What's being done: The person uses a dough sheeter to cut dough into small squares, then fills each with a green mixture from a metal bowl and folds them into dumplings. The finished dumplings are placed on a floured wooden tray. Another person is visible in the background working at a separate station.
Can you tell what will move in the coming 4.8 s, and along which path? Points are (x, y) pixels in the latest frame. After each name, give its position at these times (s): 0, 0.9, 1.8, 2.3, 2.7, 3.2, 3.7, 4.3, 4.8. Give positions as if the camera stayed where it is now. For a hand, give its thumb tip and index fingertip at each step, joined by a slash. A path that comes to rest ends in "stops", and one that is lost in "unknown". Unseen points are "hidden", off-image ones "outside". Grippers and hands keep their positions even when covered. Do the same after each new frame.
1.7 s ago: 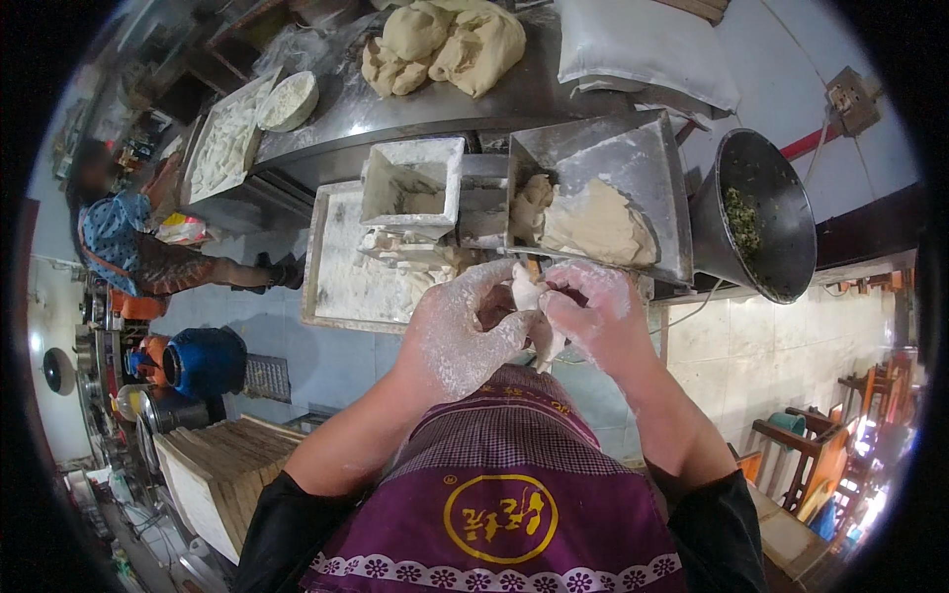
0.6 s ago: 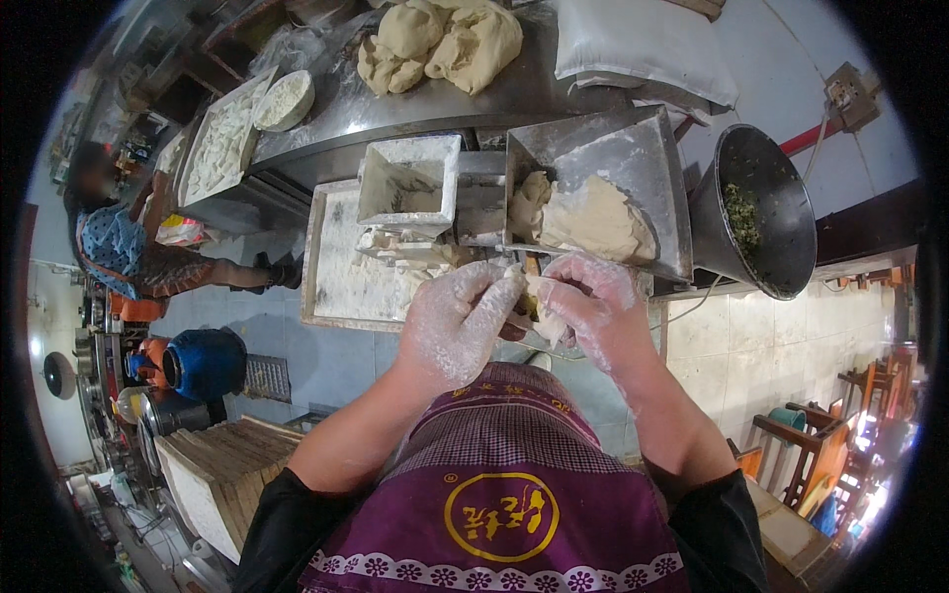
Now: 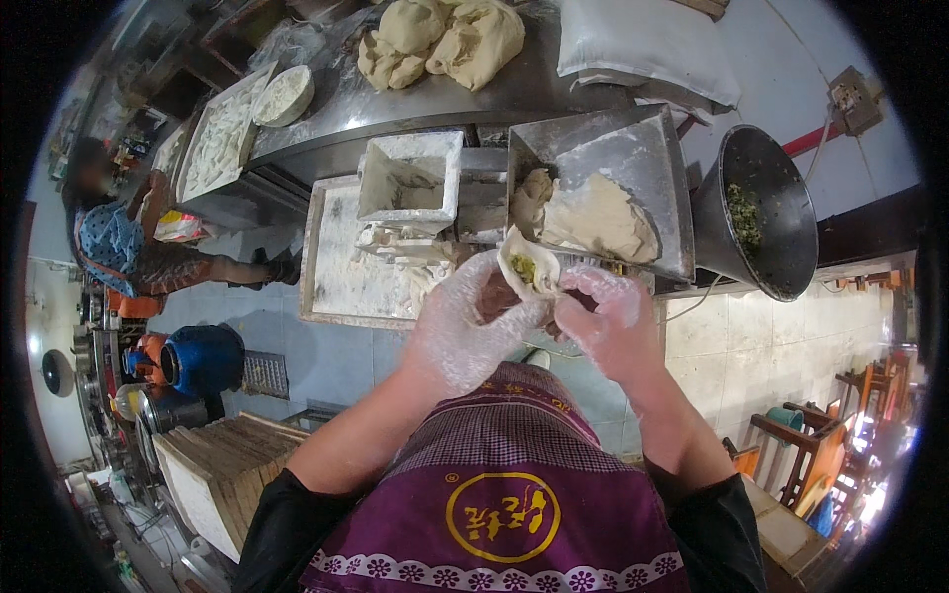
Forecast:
dumpling with green filling: (526, 268) (563, 273) (771, 249) (757, 280) (758, 291) (758, 303) (757, 315) hidden hidden
left hand: (537, 295)/(538, 271) (544, 293)/(549, 238) (770, 224)/(763, 226) (709, 277)/(735, 261) (597, 342)/(620, 317) (471, 368)/(480, 343) (433, 357)/(450, 329) (398, 360)/(402, 336) (427, 305)/(427, 283)
right hand: (553, 302)/(551, 286) (610, 245)/(585, 237) (791, 245)/(781, 234) (760, 312)/(772, 272) (742, 306)/(764, 258) (747, 309)/(766, 261) (763, 335)/(770, 291) (602, 187)/(605, 161) (536, 285)/(527, 265)

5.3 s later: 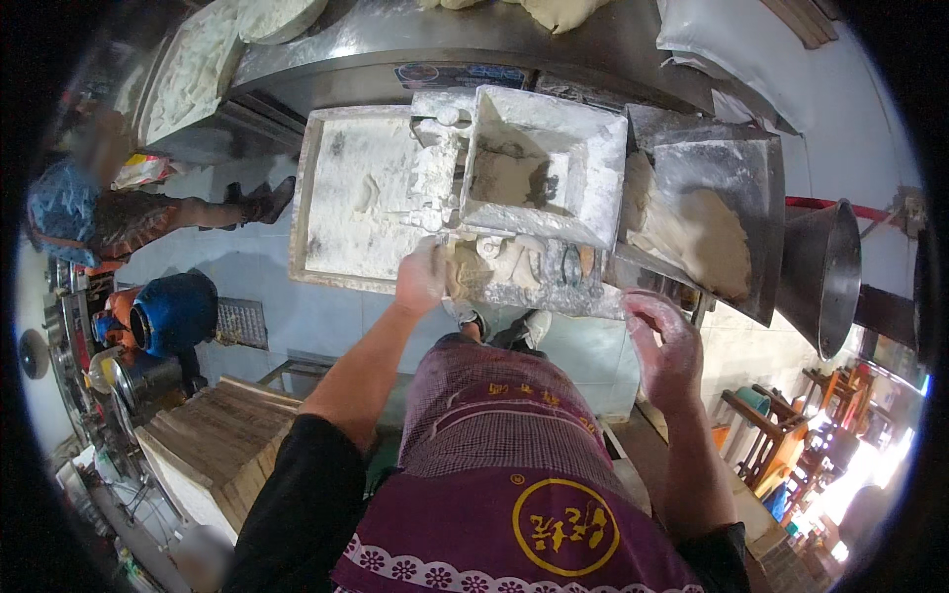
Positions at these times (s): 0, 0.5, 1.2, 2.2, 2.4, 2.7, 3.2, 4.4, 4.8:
dumpling with green filling: hidden (583, 335) (692, 372) (697, 367) (700, 361) (726, 363) (814, 350) (828, 358) (799, 355)
left hand: (449, 259)/(446, 250) (570, 345)/(572, 319) (693, 399)/(692, 326) (692, 393)/(689, 314) (688, 402)/(697, 317) (712, 402)/(723, 317) (825, 318)/(817, 317) (718, 373)/(750, 350) (601, 368)/(626, 340)
right hand: (635, 322)/(632, 303) (605, 347)/(606, 319) (710, 389)/(702, 364) (730, 369)/(709, 354) (719, 375)/(709, 344) (748, 365)/(742, 326) (839, 339)/(825, 324) (791, 375)/(819, 344) (796, 352)/(822, 322)

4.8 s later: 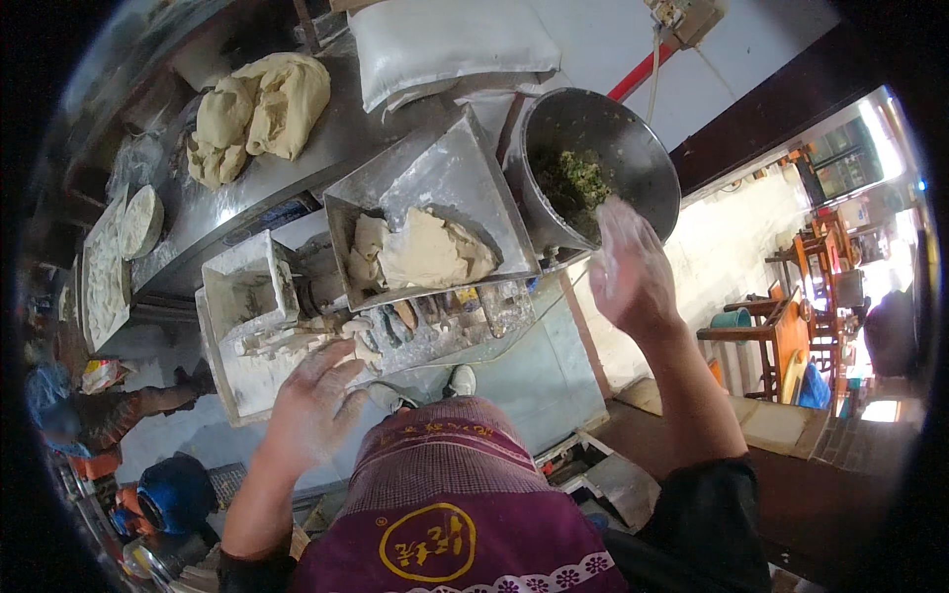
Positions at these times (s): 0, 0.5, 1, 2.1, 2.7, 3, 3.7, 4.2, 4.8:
dumpling with green filling: (605, 270) (553, 335) hidden hidden hidden hidden hidden hidden hidden
dumpling with green filling: hidden hidden hidden (310, 389) (359, 421) (385, 374) (395, 373) (456, 296) (599, 190)
left hand: (351, 399)/(354, 371) (319, 417)/(312, 395) (313, 426)/(307, 411) (290, 387)/(307, 379) (318, 390)/(376, 371) (392, 394)/(362, 339) (364, 362)/(378, 350) (453, 332)/(419, 260) (587, 225)/(574, 148)
right hand: (602, 270)/(608, 219) (578, 342)/(560, 314) (405, 278)/(391, 254) (331, 402)/(307, 368) (375, 370)/(370, 351) (403, 385)/(406, 359) (423, 390)/(424, 362) (507, 292)/(495, 290) (643, 199)/(630, 193)

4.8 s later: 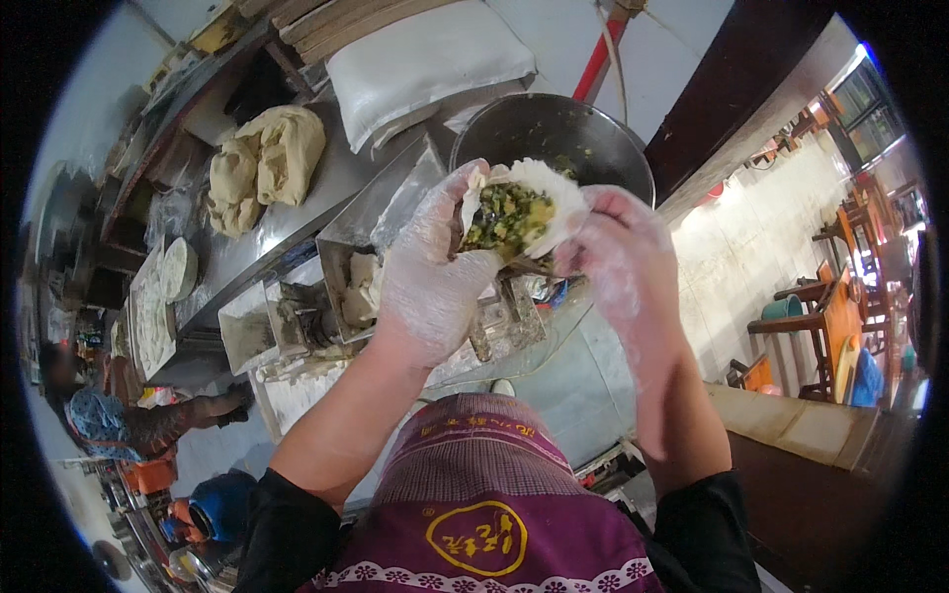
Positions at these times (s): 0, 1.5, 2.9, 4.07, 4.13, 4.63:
dumpling with green filling: (519, 212) (540, 265) hidden hidden hidden hidden
left hand: (502, 255)/(487, 171) (437, 335)/(446, 294) (342, 440)/(339, 415) (374, 395)/(370, 373) (383, 386)/(381, 363) (377, 367)/(375, 357)
right hand: (575, 212)/(565, 206) (562, 319)/(560, 257) (582, 370)/(558, 333) (384, 332)/(384, 315) (386, 344)/(387, 328) (408, 387)/(405, 370)

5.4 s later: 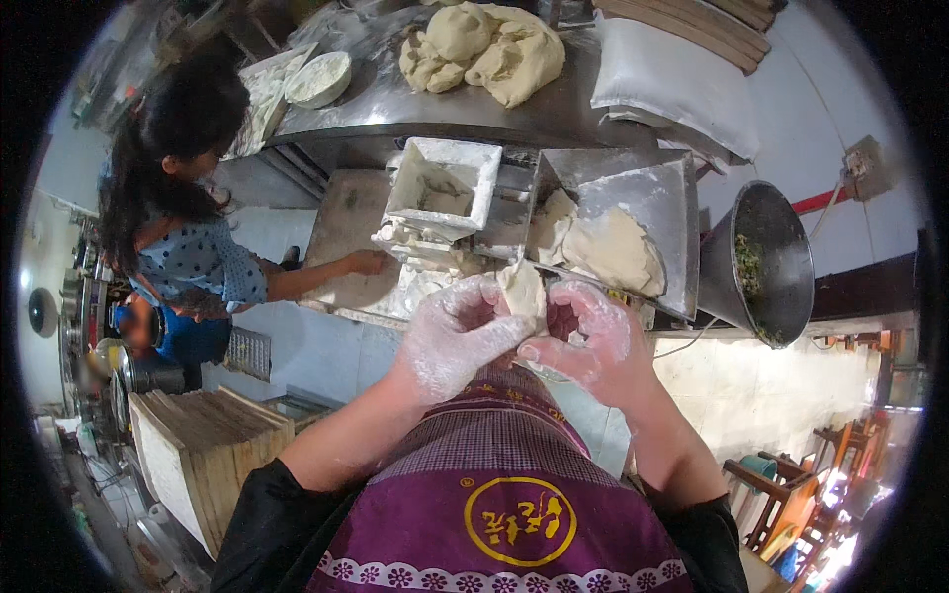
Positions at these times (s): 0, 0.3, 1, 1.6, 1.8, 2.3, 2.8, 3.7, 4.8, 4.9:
dumpling with green filling: (523, 298) (545, 315) (543, 321) (533, 314) (542, 319) (548, 321) (523, 305) (528, 292) (553, 284) (561, 285)
left hand: (521, 310)/(521, 307) (537, 318)/(535, 324) (541, 322)/(541, 312) (524, 325)/(530, 285) (521, 321)/(532, 280) (525, 301)/(536, 296) (493, 273)/(515, 283) (529, 328)/(523, 265) (543, 324)/(536, 244) (543, 322)/(545, 246)
right hand: (528, 340)/(541, 302) (563, 337)/(562, 319) (567, 333)/(561, 325) (554, 322)/(552, 308) (564, 307)/(557, 305) (563, 306)/(555, 305) (539, 330)/(549, 311) (543, 316)/(548, 289) (592, 302)/(593, 261) (607, 290)/(602, 259)

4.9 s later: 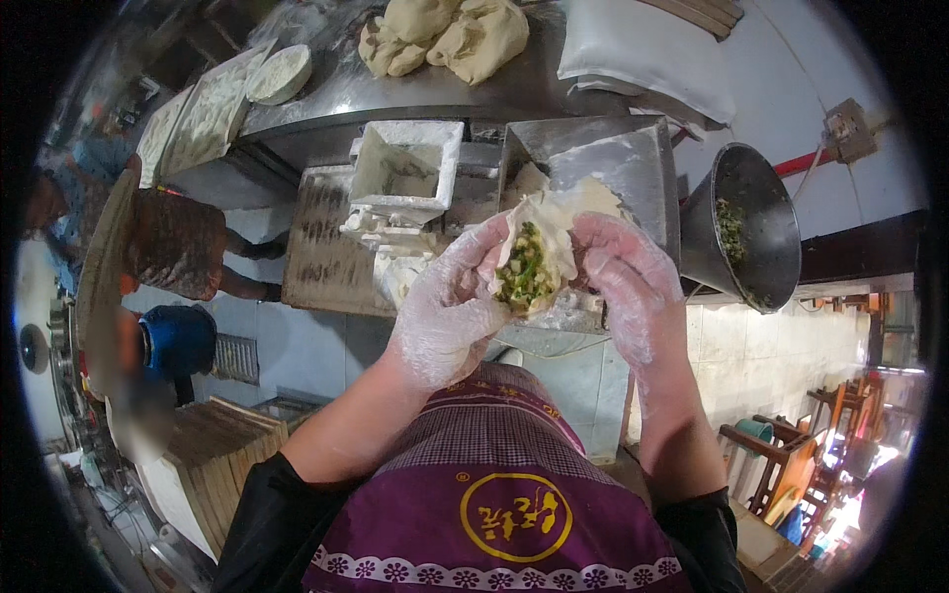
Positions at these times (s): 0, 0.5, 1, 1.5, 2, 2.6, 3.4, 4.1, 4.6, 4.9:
dumpling with green filling: (534, 259) (608, 287) (749, 264) (746, 292) hidden hidden (656, 333) hidden hidden hidden
dumpling with green filling: hidden hidden hidden hidden hidden hidden hidden hidden (398, 285) (472, 286)
left hand: (517, 300)/(515, 220) (596, 235)/(607, 242) (754, 226)/(750, 234) (718, 275)/(732, 270) (634, 309)/(658, 282) (503, 342)/(520, 309) (423, 352)/(432, 323) (396, 311)/(389, 308) (397, 287)/(401, 287) (464, 287)/(470, 287)
right hand: (584, 261)/(577, 229) (638, 249)/(628, 243) (777, 255)/(767, 242) (752, 321)/(754, 302) (722, 324)/(743, 273) (715, 319)/(750, 271) (674, 347)/(661, 302) (550, 231)/(552, 211) (528, 296)/(533, 277) (491, 313)/(495, 287)

